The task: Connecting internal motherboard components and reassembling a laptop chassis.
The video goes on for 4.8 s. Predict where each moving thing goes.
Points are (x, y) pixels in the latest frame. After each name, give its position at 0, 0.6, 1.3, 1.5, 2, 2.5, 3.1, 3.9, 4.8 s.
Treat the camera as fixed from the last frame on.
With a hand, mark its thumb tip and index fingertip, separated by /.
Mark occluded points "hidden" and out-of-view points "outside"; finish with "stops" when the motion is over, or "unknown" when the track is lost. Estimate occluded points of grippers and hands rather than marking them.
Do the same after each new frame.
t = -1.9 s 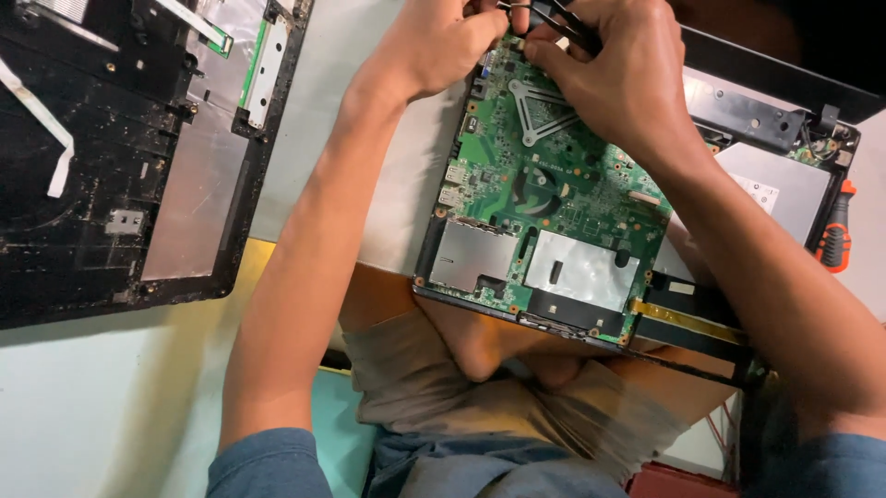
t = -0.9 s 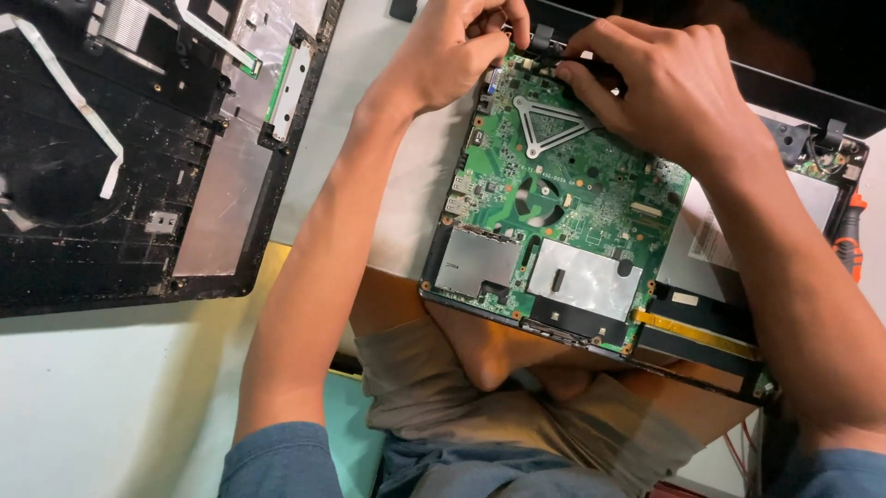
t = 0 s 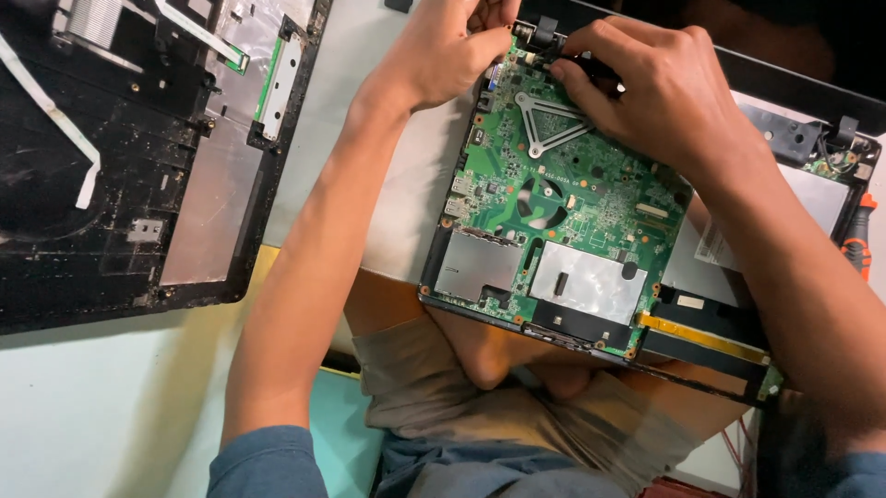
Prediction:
black curved tweezers: (592, 66) outside outside hidden hidden hidden outside stops
orange and black screwdriver: (858, 238) (858, 238) (858, 238) (858, 238) (858, 238) (858, 238) (862, 234) outside outside
left hand: (504, 42)/(509, 32) outside (406, 28)/(409, 28) (379, 19)/(384, 12) (414, 34)/(410, 22) (414, 57)/(408, 24) (375, 26)/(377, 13) outside (481, 52)/(488, 51)
right hand: (567, 62)/(575, 47) (822, 8)/outside outside outside outside (885, 162)/outside (847, 195)/outside outside/(876, 209) outside

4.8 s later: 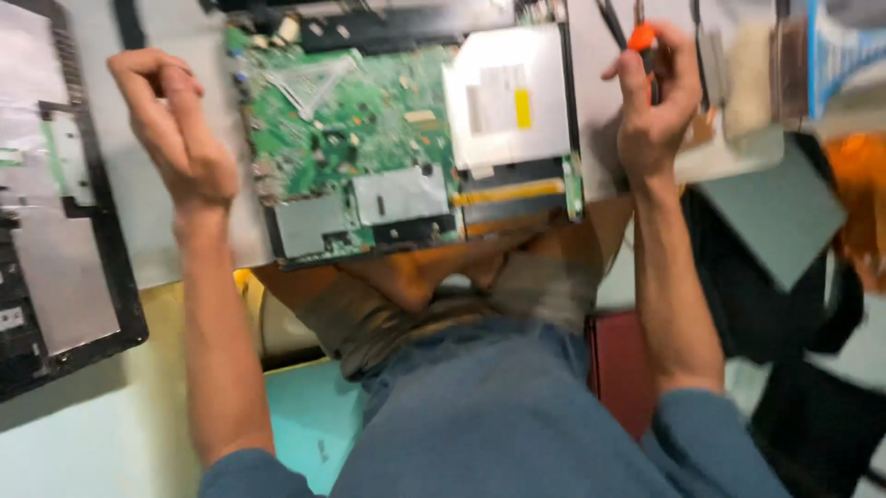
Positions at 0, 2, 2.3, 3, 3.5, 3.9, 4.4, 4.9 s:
orange and black screwdriver: (645, 53) hidden hidden (627, 98) (641, 64) (611, 105) (631, 83) (631, 83)
laptop top case with keyboard: (48, 208) (48, 208) (48, 208) (48, 208) (48, 208) outside outside (639, 68)
left hand: (173, 85)/(185, 81) (211, 89)/(197, 65) (338, 196)/(304, 127) (394, 316)/(350, 261) (154, 428)/(100, 444) (84, 397)/(42, 416) outside (478, 286)/(462, 239)

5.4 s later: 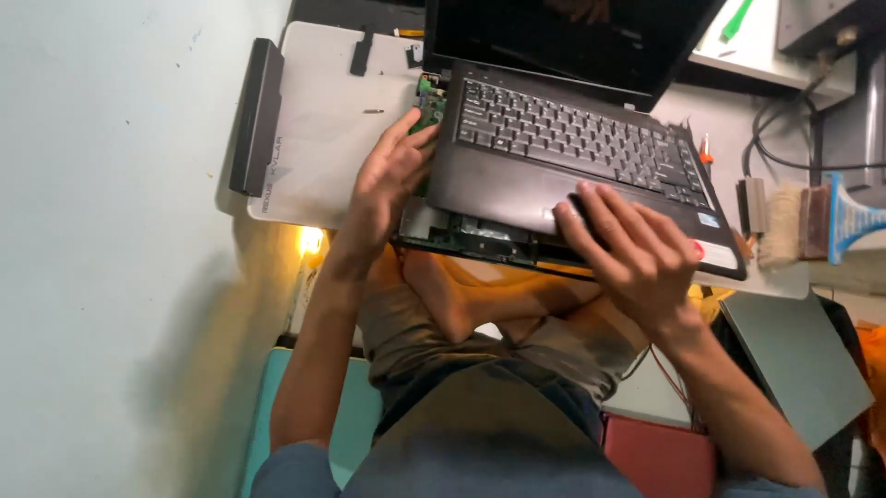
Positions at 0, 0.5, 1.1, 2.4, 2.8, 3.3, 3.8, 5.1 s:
laptop top case with keyboard: (579, 166) (536, 186) (524, 191) (524, 202) (528, 204) (538, 182) (531, 181) (527, 198)
left hand: (406, 154)/(423, 115) (415, 209)/(406, 162) (465, 111)/(451, 78) (468, 127)/(448, 78) (486, 158)/(488, 119) (480, 270)/(516, 212) (479, 221)/(515, 208) (488, 248)/(507, 208)
right hand: (578, 215)/(563, 206) (529, 263)/(503, 234) (537, 255)/(529, 212) (604, 182)/(651, 129) (595, 195)/(635, 146) (595, 269)/(583, 226) (592, 238)/(583, 220) (577, 256)/(581, 226)

